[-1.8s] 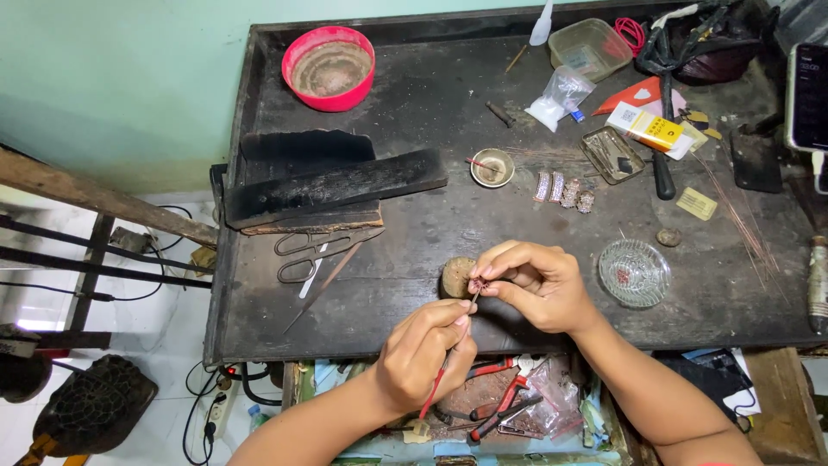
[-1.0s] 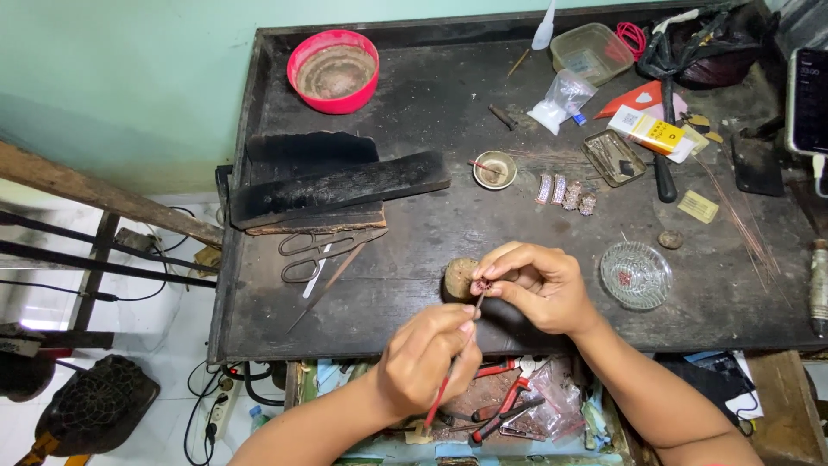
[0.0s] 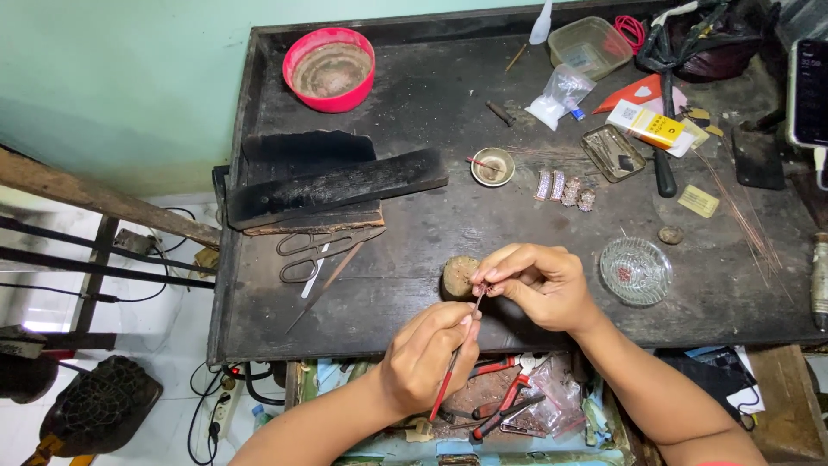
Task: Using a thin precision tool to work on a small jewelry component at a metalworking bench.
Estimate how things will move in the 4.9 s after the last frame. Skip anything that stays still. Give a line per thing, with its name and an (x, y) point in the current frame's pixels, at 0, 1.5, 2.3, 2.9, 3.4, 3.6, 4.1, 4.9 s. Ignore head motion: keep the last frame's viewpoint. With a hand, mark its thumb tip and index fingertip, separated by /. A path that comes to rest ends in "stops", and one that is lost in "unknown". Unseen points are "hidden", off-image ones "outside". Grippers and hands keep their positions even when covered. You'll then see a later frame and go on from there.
small copper jewelry piece: (484, 287) (483, 282) (482, 281) (479, 279) (479, 277) stops
left hand: (475, 329)/(466, 333) (473, 330)/(459, 333) (477, 330)/(467, 334) (476, 325)/(467, 329) (474, 323)/(467, 330) (477, 324)/(467, 330) (468, 321)/(460, 317) (462, 319)/(470, 317)
right hand: (493, 284)/(491, 280) (486, 287)/(494, 276) (490, 275)/(493, 281) (486, 272)/(492, 279) (483, 272)/(491, 277) (481, 275)/(490, 277) (488, 272)/(493, 262) (485, 281)/(492, 266)

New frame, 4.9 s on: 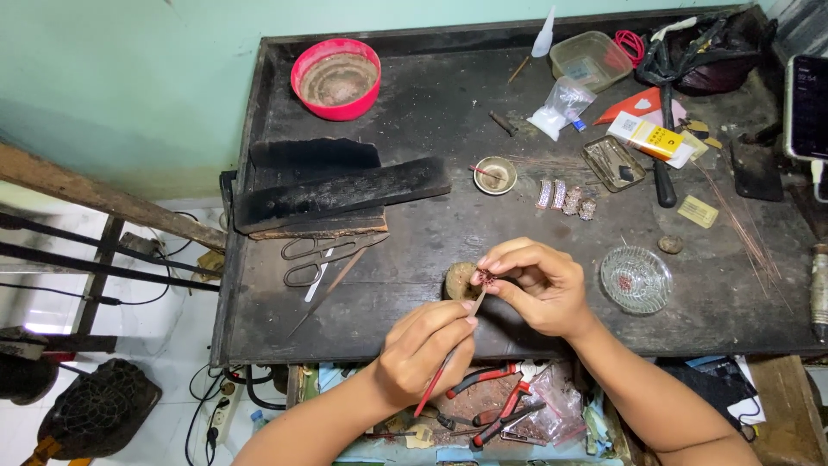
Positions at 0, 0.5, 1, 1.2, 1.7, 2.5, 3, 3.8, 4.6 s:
thin red-handled needle file: (449, 355) (446, 355) (445, 354) (445, 353) (442, 351) (447, 359) (447, 357) (450, 353) (436, 344)
left hand: (465, 324)/(472, 322) (462, 324)/(469, 320) (461, 324)/(468, 320) (459, 323)/(467, 319) (460, 321)/(463, 314) (465, 326)/(471, 322) (463, 324)/(469, 319) (467, 324)/(470, 319) (452, 315)/(460, 307)
right hand: (487, 287)/(494, 272) (484, 288)/(491, 273) (486, 286)/(491, 274) (486, 284)/(490, 273) (484, 286)/(489, 269) (482, 288)/(487, 274) (482, 290)/(487, 275) (485, 287)/(495, 274) (491, 279)/(497, 254)

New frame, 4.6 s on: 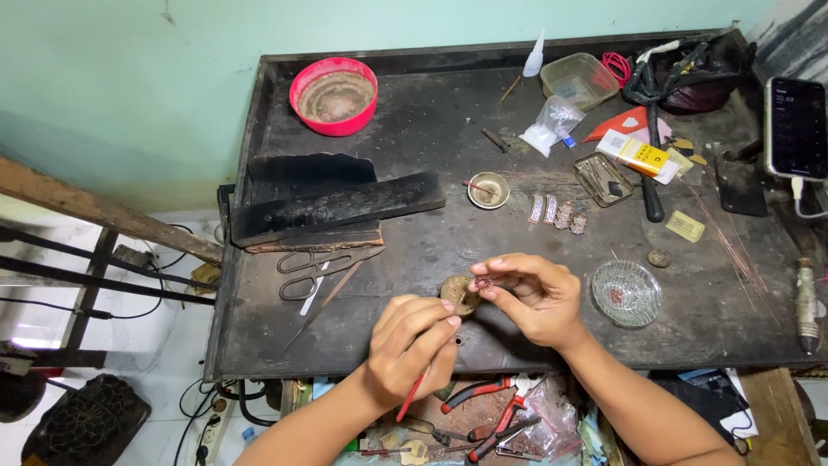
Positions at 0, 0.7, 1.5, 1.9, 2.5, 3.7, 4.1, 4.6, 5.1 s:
thin red-handled needle file: (430, 359) (408, 316) (410, 315) (412, 315) (410, 314) (407, 315) (406, 312) (407, 309) (389, 280)
small copper jewelry piece: (483, 282) (494, 273) (490, 281) (488, 281) (493, 278) (501, 264) (503, 247) (488, 252) (473, 256)
left hand: (446, 330)/(453, 322) (428, 280)/(434, 276) (432, 279)/(436, 276) (433, 278)/(438, 274) (432, 277)/(438, 272) (432, 274)/(437, 271) (429, 273)/(435, 270) (428, 271)/(432, 267) (420, 261)/(425, 263)
right hand: (484, 294)/(490, 269) (486, 280)/(510, 243) (479, 285)/(501, 262) (475, 286)/(489, 278) (479, 285)/(492, 273) (505, 271)/(512, 258) (503, 252)/(492, 239) (509, 304)/(511, 293) (477, 256)/(472, 246)

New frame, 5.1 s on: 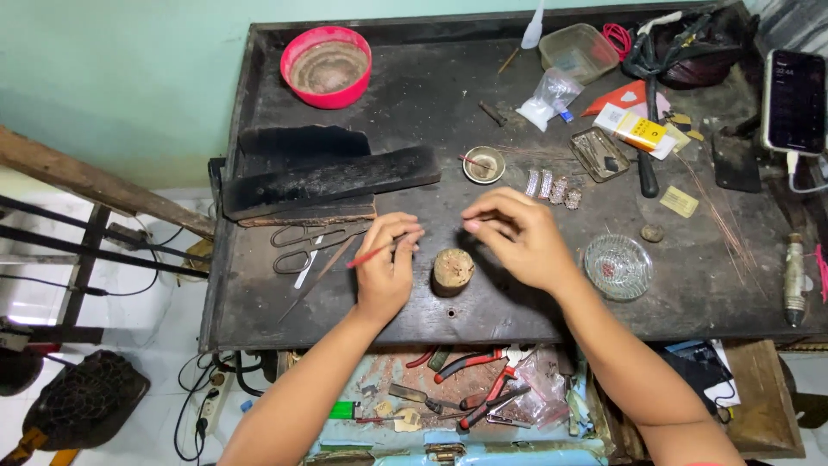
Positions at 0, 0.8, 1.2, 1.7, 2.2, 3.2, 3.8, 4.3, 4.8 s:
thin red-handled needle file: (383, 249) (398, 216) (400, 218) (413, 220) (419, 217) (415, 216) stops
small copper jewelry piece: (467, 225) (445, 238) stops
left hand: (414, 229)/(419, 232) (435, 220)/(440, 232) (430, 226)/(439, 228) (438, 228)/(447, 237) (441, 229)/(445, 241) (440, 229)/(449, 232) (440, 228)/(446, 236) (442, 228)/(450, 237) (443, 228)/(441, 246)
right hand: (472, 225)/(466, 215) (456, 244)/(448, 231) (458, 244)/(453, 233) (460, 246)/(458, 236) stops

